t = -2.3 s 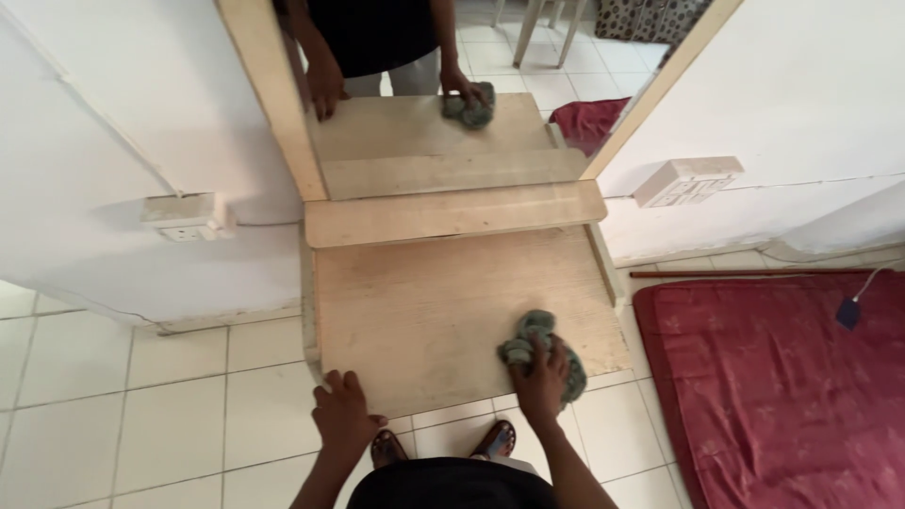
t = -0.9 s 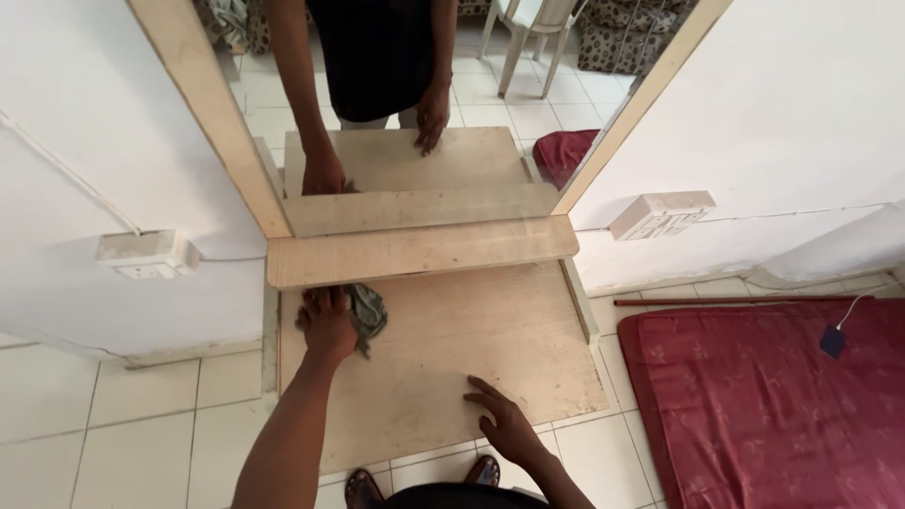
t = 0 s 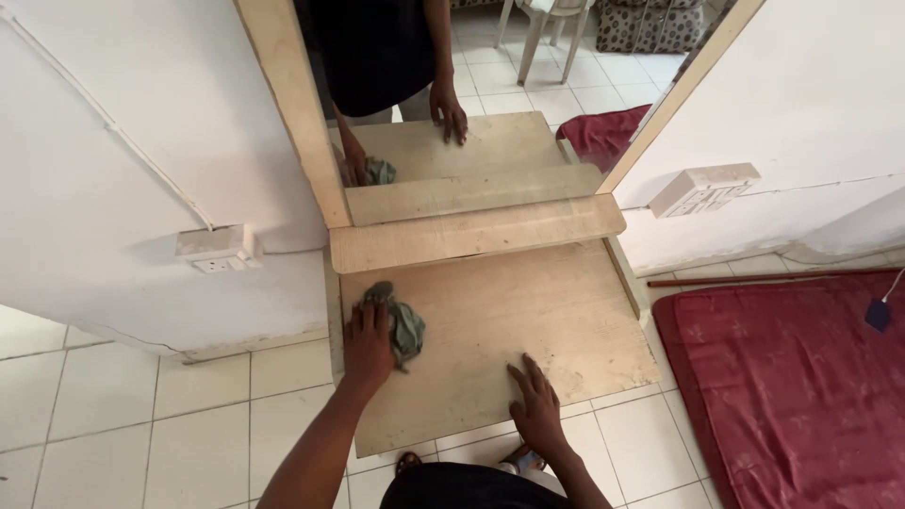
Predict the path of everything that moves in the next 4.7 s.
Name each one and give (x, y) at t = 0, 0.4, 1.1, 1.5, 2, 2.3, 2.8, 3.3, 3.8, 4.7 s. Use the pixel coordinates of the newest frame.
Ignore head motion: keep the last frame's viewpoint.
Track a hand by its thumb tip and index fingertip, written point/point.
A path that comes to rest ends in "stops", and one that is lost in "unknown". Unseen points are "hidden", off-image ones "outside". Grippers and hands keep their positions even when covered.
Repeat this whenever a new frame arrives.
green cleaning cloth: (393, 325) (400, 368) (404, 312) (444, 403) (417, 338) (427, 339) (425, 410) (464, 355) (488, 406) (438, 424)
left hand: (382, 338)/(381, 300) (393, 392)/(387, 350) (401, 324)/(385, 290) (439, 420)/(425, 386) (404, 349)/(396, 314) (411, 346)/(408, 314) (414, 432)/(410, 384) (452, 361)/(459, 329) (477, 420)/(481, 385) (432, 446)/(439, 399)
right hand: (514, 408)/(512, 366) (515, 414)/(511, 371) (538, 414)/(515, 385) (539, 383)/(530, 381) (543, 393)/(533, 384) (539, 401)/(528, 388) (535, 407)/(525, 393) (556, 417)/(541, 404) (555, 409)/(541, 398) (534, 398)/(523, 388)

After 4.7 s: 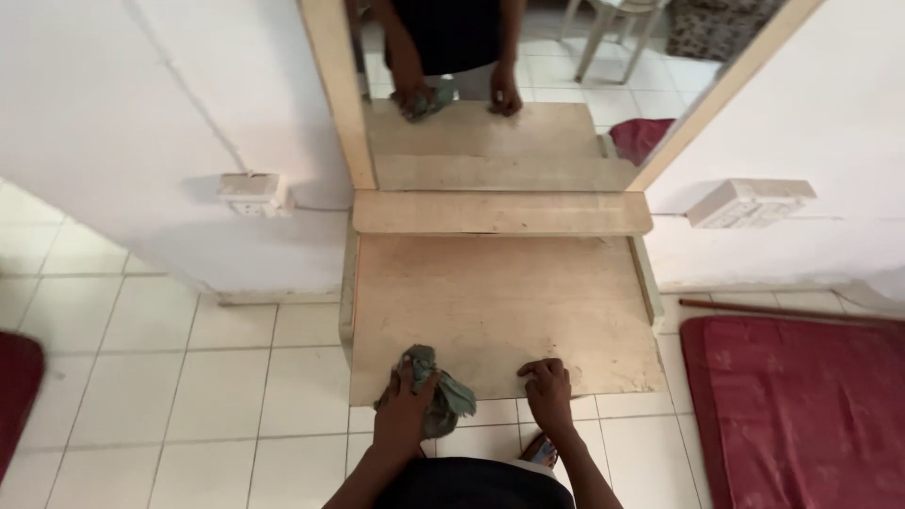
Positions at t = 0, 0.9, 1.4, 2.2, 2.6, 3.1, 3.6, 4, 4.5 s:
green cleaning cloth: (436, 392) (467, 371) (515, 350) (436, 288) (438, 370) (430, 291) (497, 368) (510, 292) (456, 394)
left hand: (427, 411)/(440, 368) (455, 375)/(486, 361) (522, 365)/(524, 339) (437, 298)/(435, 281) (432, 388)/(442, 370) (433, 304)/(433, 284) (505, 384)/(503, 362) (513, 302)/(516, 286) (447, 412)/(457, 393)
right hand: (533, 385)/(524, 373) (537, 421)/(520, 400) (568, 416)/(541, 393) (552, 384)/(542, 380) (549, 381)/(539, 376) (540, 383)/(532, 381) (563, 402)/(548, 397) (568, 406)/(553, 402) (558, 384)/(549, 383)

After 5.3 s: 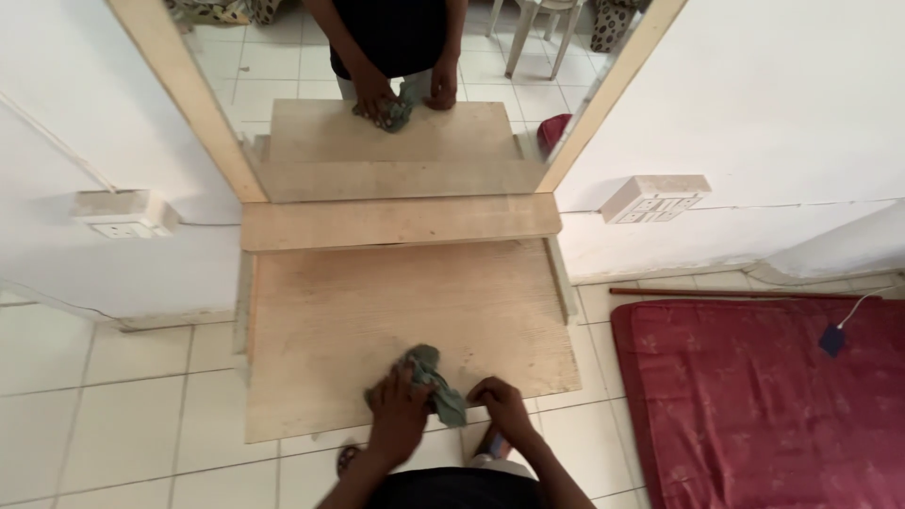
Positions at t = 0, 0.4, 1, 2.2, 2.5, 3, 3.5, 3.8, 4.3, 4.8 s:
green cleaning cloth: (427, 385) (440, 321) (542, 320) (382, 372) (499, 354) (436, 331) (538, 309) (530, 307) (452, 345) (411, 339)
left hand: (425, 406)/(432, 380) (447, 338)/(440, 307) (421, 384)/(418, 366) (314, 427)/(290, 415) (316, 429)/(287, 414) (316, 431)/(287, 413) (314, 422)/(285, 413) (320, 423)/(298, 413) (316, 411)/(290, 421) (311, 391)/(291, 410)
right hand: (485, 398)/(474, 395) (507, 403)/(495, 382) (530, 343)/(531, 308) (368, 408)/(369, 369) (476, 374)/(487, 340) (415, 379)/(419, 329) (520, 330)/(526, 299) (505, 325)/(524, 291) (444, 376)/(441, 340) (391, 365)/(401, 327)

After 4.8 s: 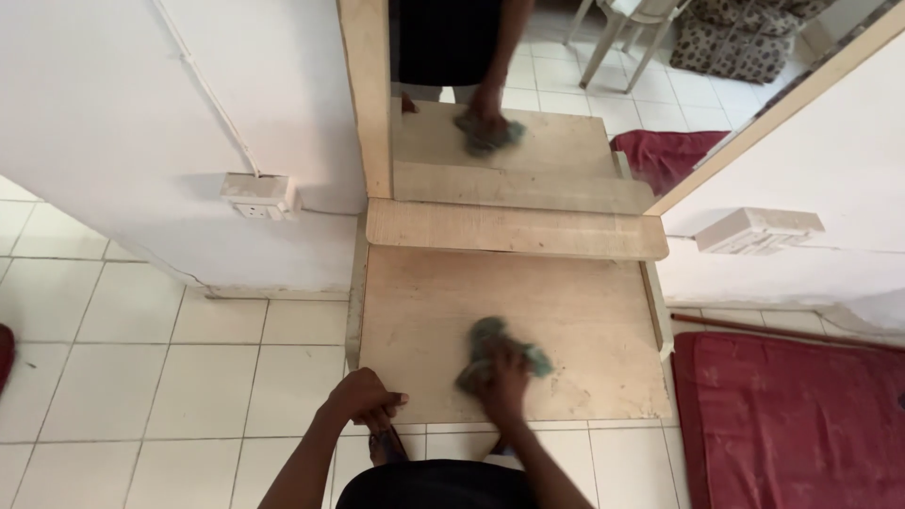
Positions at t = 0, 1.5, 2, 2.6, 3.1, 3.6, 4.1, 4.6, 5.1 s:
green cleaning cloth: (496, 355) (615, 352) (518, 381) (457, 359) (586, 360) (485, 365) (605, 360) (504, 315) (424, 340)
left hand: (406, 398)/(387, 414) (435, 428)/(413, 442) (425, 426)/(404, 438) (426, 426)/(407, 438) (418, 419)/(401, 433) (421, 418)/(398, 435) (432, 423)/(411, 442) (433, 418)/(418, 435) (428, 420)/(415, 435)
right hand: (475, 378)/(487, 343) (593, 357)/(621, 335) (508, 410)/(504, 381) (433, 387)/(444, 353) (564, 369)/(580, 345) (470, 406)/(470, 371) (591, 374)/(596, 345) (479, 334)/(499, 303) (412, 370)/(406, 339)

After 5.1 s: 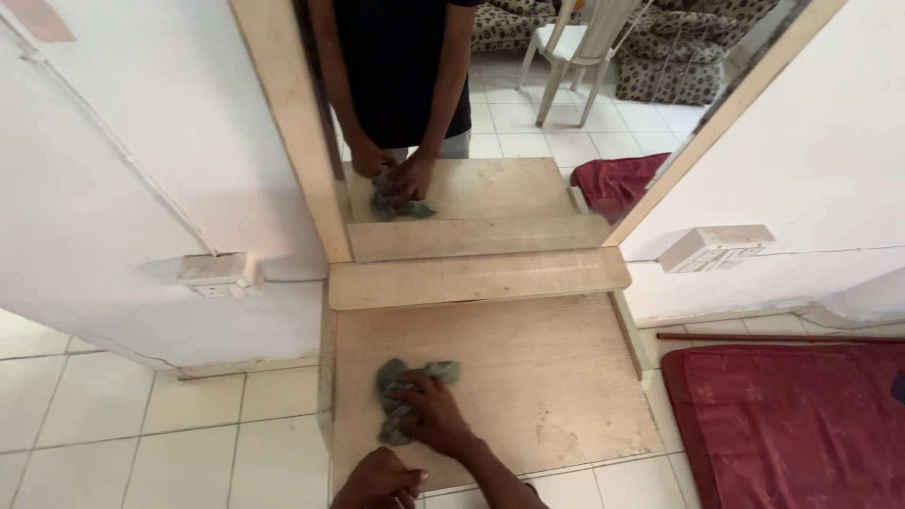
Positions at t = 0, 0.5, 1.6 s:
green cleaning cloth: (410, 392) (619, 388) (597, 411)
left hand: (424, 474)/(412, 492) (421, 474)/(401, 492) (405, 440)/(398, 476)
right hand: (402, 425)/(392, 393) (599, 397)/(611, 376) (577, 414)/(595, 395)

